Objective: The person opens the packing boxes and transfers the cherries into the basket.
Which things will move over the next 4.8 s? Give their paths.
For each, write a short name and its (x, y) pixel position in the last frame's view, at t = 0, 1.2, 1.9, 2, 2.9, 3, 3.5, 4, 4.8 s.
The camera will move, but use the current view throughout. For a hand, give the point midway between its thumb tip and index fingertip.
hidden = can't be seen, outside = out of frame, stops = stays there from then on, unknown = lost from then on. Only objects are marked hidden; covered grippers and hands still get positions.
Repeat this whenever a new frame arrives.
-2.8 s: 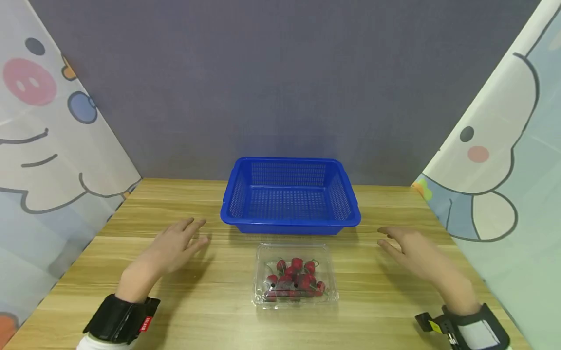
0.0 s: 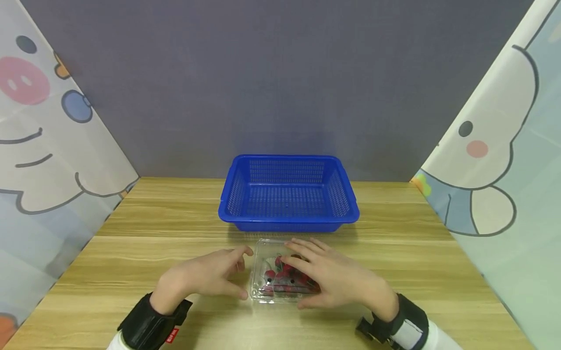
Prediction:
left hand: (248, 281) (253, 269) (249, 282) (250, 279) (252, 268) (252, 268) (253, 269) (253, 271) (254, 264)
right hand: (288, 288) (282, 278) (286, 278) (286, 277) (286, 276) (286, 275) (288, 272) (289, 270) (291, 257)

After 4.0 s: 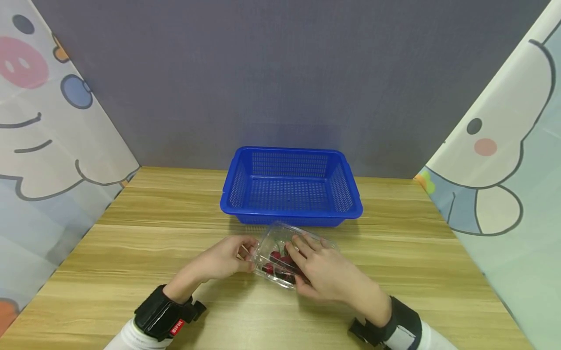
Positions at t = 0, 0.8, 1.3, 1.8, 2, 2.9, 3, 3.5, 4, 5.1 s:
clear plastic clamshell box: (291, 260) (292, 264) (294, 264) (296, 266) (296, 267) (300, 273) (300, 273) (302, 274) (303, 274) (299, 271)
left hand: (255, 265) (256, 258) (258, 256) (260, 257) (260, 256) (258, 247) (257, 246) (256, 245) (251, 246) (248, 240)
right hand: (290, 265) (293, 253) (295, 242) (298, 238) (301, 235) (327, 225) (329, 224) (340, 225) (347, 229) (351, 239)

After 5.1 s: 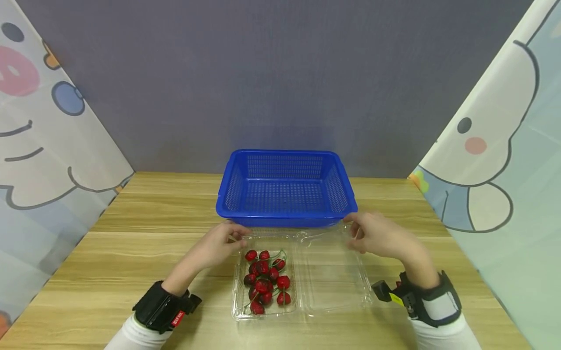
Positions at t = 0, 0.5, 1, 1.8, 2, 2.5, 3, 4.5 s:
pair of red cherries: (284, 291) (284, 291) (284, 291) (284, 291) (284, 291) (284, 291) (284, 291) (283, 304)
left hand: (245, 243) (246, 244) (249, 244) (251, 244) (252, 242) (254, 240) (256, 242) (273, 262)
right hand: (347, 239) (349, 250) (351, 259) (343, 253) (342, 248) (315, 258) (286, 296) (283, 309)

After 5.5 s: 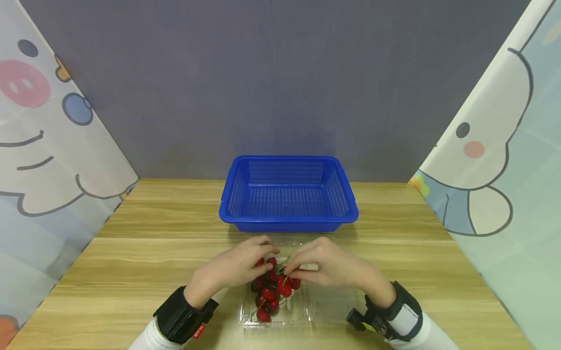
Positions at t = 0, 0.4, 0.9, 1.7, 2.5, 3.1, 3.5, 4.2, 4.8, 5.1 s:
pair of red cherries: (289, 286) (296, 254) (310, 216) (323, 191) (328, 189) (317, 205) stops
left hand: (274, 266) (275, 269) (276, 274) (275, 275) (273, 274) (273, 276) (274, 274) (266, 276) stops
right hand: (287, 283) (297, 251) (316, 209) (329, 180) (330, 177) (332, 182) (331, 188) (328, 194) (326, 202) (324, 205)

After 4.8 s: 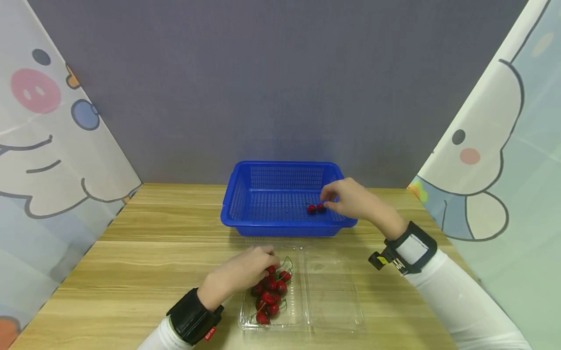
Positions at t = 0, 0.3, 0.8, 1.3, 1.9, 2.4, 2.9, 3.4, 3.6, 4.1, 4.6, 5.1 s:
pair of red cherries: (278, 272) (278, 273) (279, 269) (280, 266) (273, 254) (267, 248) (267, 243) (266, 233) (266, 229) (263, 216) (258, 213) (252, 212)
left hand: (269, 280) (270, 279) (271, 275) (271, 271) (264, 259) (259, 252) (258, 247) (258, 236) (259, 231) (255, 220) (252, 217) (245, 215)
right hand: (326, 206) (324, 209) (320, 214) (319, 217) (313, 232) (304, 258) (291, 277) (280, 299) (279, 304) (275, 303) (272, 307) (268, 308)

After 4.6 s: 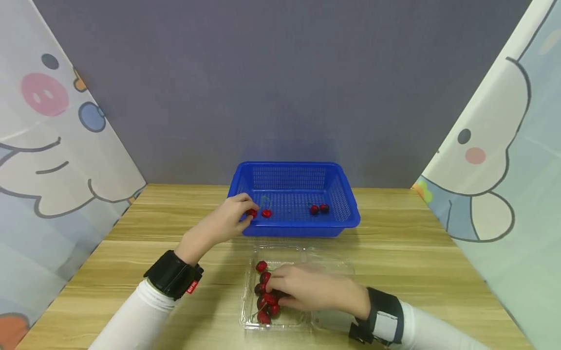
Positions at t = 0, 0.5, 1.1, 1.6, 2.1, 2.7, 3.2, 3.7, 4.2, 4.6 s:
pair of red cherries: (271, 296) (271, 296) (271, 297) (272, 299) (274, 294) (273, 283) (283, 263) (287, 251) (296, 231) (304, 216)
left hand: (254, 217) (247, 215) (245, 211) (245, 209) (245, 209) (245, 213) (246, 218) (247, 222) (256, 234) (263, 250)
right hand: (273, 307) (269, 308) (267, 312) (269, 312) (273, 305) (276, 286) (287, 267) (294, 255) (302, 236) (311, 220)

